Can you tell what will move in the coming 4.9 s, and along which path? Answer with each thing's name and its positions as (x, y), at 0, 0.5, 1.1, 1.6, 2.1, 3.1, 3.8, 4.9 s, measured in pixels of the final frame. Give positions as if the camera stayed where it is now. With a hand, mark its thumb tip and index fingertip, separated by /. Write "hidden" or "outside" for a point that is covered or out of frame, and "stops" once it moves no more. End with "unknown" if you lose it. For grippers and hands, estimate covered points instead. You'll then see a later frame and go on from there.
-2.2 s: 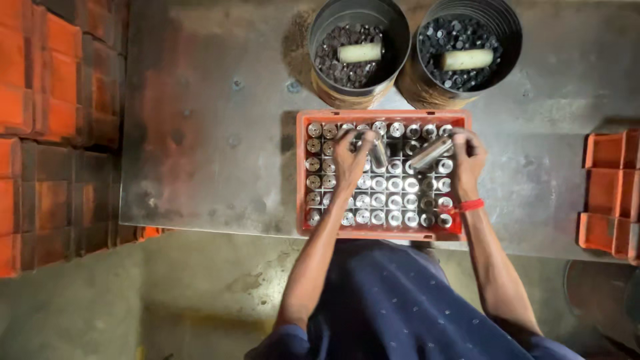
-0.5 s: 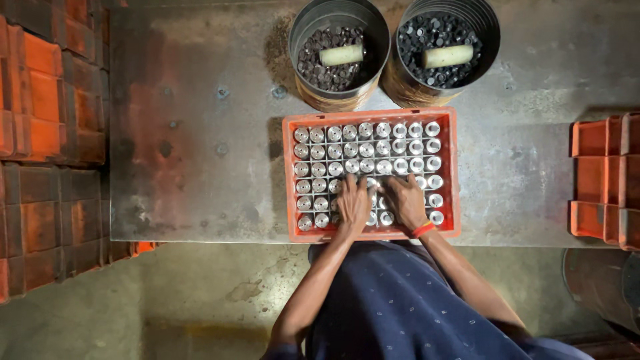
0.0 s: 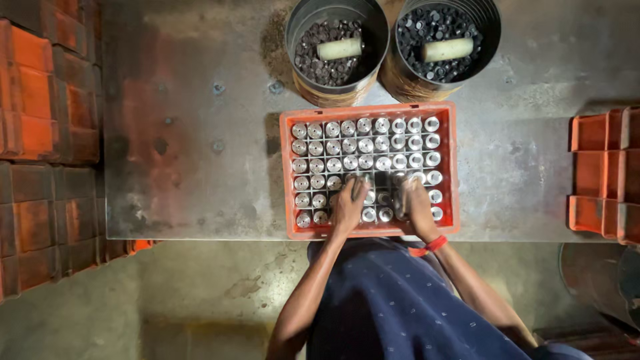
shiny metal cylinder: (402, 198) (384, 179) (384, 179) (384, 179) (384, 179) (384, 179) hidden hidden
shiny metal cylinder: hidden (386, 195) (387, 197) (399, 205) (386, 198) (386, 198) hidden hidden
shiny metal cylinder: (415, 142) (415, 142) (415, 142) (415, 142) (415, 142) (415, 142) hidden (434, 145)
left hand: (371, 186)/(360, 174) (374, 204)/(360, 187) (375, 198)/(364, 188) (373, 210)/(365, 194) (365, 219)/(369, 210) (379, 196)/(378, 188) (407, 126)/(400, 110) (406, 144)/(394, 135)
right hand: (407, 179)/(400, 180) (383, 206)/(385, 192) (382, 207)/(384, 195) (392, 206)/(402, 193) (387, 220)/(386, 211) (412, 181)/(411, 174) (417, 129)/(420, 120) (442, 143)/(441, 136)

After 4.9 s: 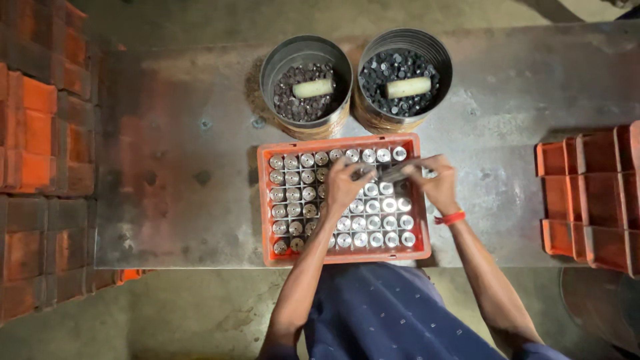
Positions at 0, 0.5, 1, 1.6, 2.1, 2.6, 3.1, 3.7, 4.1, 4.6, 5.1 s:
shiny metal cylinder: (398, 173) (386, 173) stops
shiny metal cylinder: hidden hidden (400, 191) (387, 194) (386, 187) stops
shiny metal cylinder: hidden hidden hidden hidden (415, 210) (390, 202) (389, 205) (389, 205) (389, 205) (389, 205) hidden
shiny metal cylinder: hidden hidden hidden hidden hidden (390, 223) (405, 226) (390, 222) (390, 222) (390, 222) hidden
left hand: (374, 173)/(363, 164) (364, 188)/(371, 172) (375, 192)/(365, 182) (371, 208)/(372, 198) (368, 205)/(366, 202) (369, 225)/(373, 211) (377, 229)/(372, 218) (369, 241)/(375, 229) (370, 236)/(374, 232) (377, 254)/(378, 240) (402, 217)/(409, 210)
right hand: (404, 171)/(404, 164) (395, 195)/(390, 172) (402, 191)/(406, 183) (398, 216)/(395, 198) (426, 200)/(428, 192) (406, 232)/(400, 208) (413, 224)/(414, 216) (398, 236)/(398, 225) (399, 248)/(400, 239) (400, 252)/(399, 236) (410, 243)/(404, 235)

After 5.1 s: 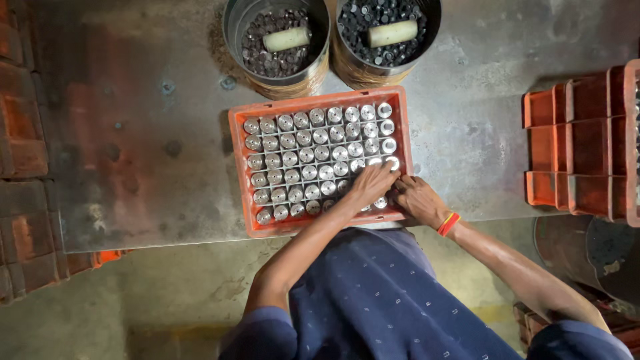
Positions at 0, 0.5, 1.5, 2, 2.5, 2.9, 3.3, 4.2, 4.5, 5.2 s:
shiny metal cylinder: hidden (424, 192) (405, 197) (405, 197) (405, 197) (405, 197) hidden hidden hidden hidden
shiny metal cylinder: (386, 127) (386, 127) (386, 127) (386, 127) (391, 128) (409, 130) (396, 136) hidden hidden hidden
left hand: (389, 177)/(395, 170) (380, 156)/(380, 152) (396, 146)/(389, 133) (388, 143)/(386, 134) (389, 113)/(381, 97) (388, 102)/(382, 93) (379, 111)/(380, 102) (248, 164)/(228, 170) (241, 165)/(228, 168) (240, 165)/(229, 167)
right hand: (398, 203)/(391, 196) (413, 195)/(413, 182) (386, 168)/(396, 154) (390, 179)/(403, 167) (390, 136)/(400, 120) (400, 132)/(408, 121) (388, 139)/(405, 124) (368, 119)/(380, 89) (246, 50)/(249, 50) (282, 47)/(277, 33)

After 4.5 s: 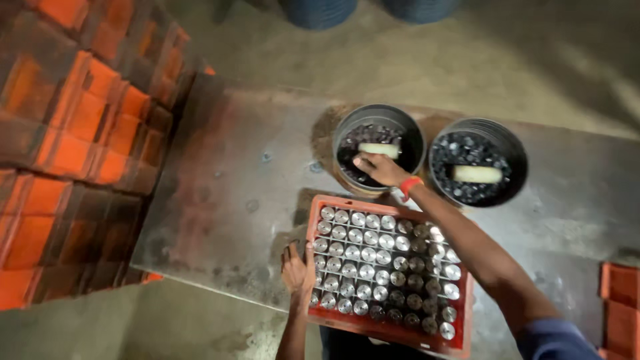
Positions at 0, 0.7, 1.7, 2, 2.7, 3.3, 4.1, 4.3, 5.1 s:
handful of small black caps: hidden hidden hidden (364, 151) (334, 283) (281, 304) (288, 300) (292, 297) (301, 279)
left hand: (309, 245)/(295, 242) (308, 244)/(297, 242) (307, 245)/(299, 241) (305, 244)/(297, 240) (331, 271)/(346, 269) (270, 293)/(278, 293) (281, 286)/(289, 284) (287, 281)/(295, 276) (299, 268)/(305, 265)
right hand: (351, 161)/(351, 159) (378, 161)/(377, 149) (360, 184)/(344, 172) (356, 142)/(362, 145) (324, 274)/(326, 271) (315, 300)/(316, 293) (313, 283)/(313, 277) (309, 278)/(309, 271) (312, 264)/(314, 257)

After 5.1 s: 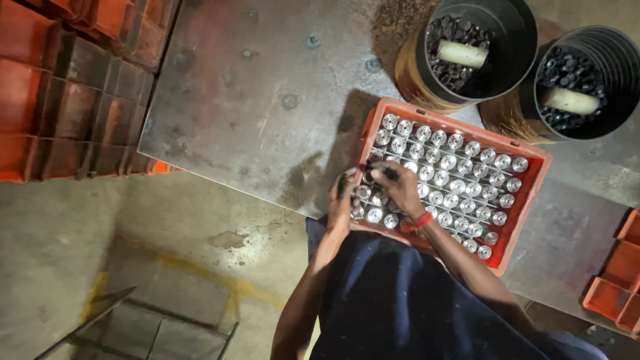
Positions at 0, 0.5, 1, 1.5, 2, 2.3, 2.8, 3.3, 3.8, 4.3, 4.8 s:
handful of small black caps: (352, 190) (346, 193) (360, 183) (356, 185) (366, 173) (357, 180) (366, 191) (351, 213) (368, 220) (390, 224) (386, 221)
left hand: (353, 178)/(357, 176) (337, 174)/(343, 178) (364, 170)/(367, 175) (352, 167)/(362, 165) (363, 157)/(366, 157) (350, 163)/(358, 165) (370, 185)/(364, 177) (353, 198)/(355, 200) (363, 204)/(369, 207) (397, 217)/(395, 210) (392, 209)/(395, 216)
right hand: (369, 176)/(369, 168) (375, 154)/(378, 150) (376, 172)/(374, 165) (385, 135)/(387, 127) (376, 161)/(374, 155) (387, 120)/(392, 114) (377, 197)/(375, 190) (375, 216)/(378, 211) (395, 225)/(398, 220) (403, 227)/(400, 216) (408, 222)/(414, 218)

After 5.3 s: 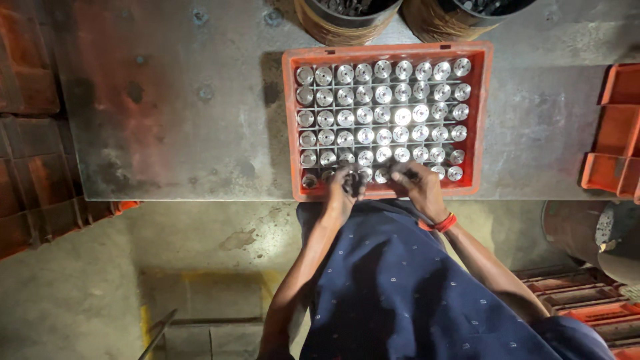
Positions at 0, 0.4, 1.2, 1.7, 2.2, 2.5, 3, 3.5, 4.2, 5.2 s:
handful of small black caps: (352, 183) (360, 181) (373, 179) (386, 178) (384, 176) (387, 174) (398, 169) hidden hidden hidden
left hand: (348, 168)/(360, 169) (369, 170)/(373, 165) (376, 167)/(381, 165) (394, 165)/(398, 165) (392, 164)/(397, 165) (395, 159)/(403, 160) (409, 160)/(409, 160) (339, 166)/(338, 163) (300, 142)/(285, 136) (309, 166)/(305, 157)
right hand: (392, 175)/(394, 171) (386, 172)/(387, 163) (402, 181)/(406, 173) (427, 170)/(429, 160) (418, 172)/(428, 173) (416, 176)/(423, 171) (447, 173)/(449, 167) (443, 143)/(440, 146) (309, 12)/outside (386, 80)/(380, 95)

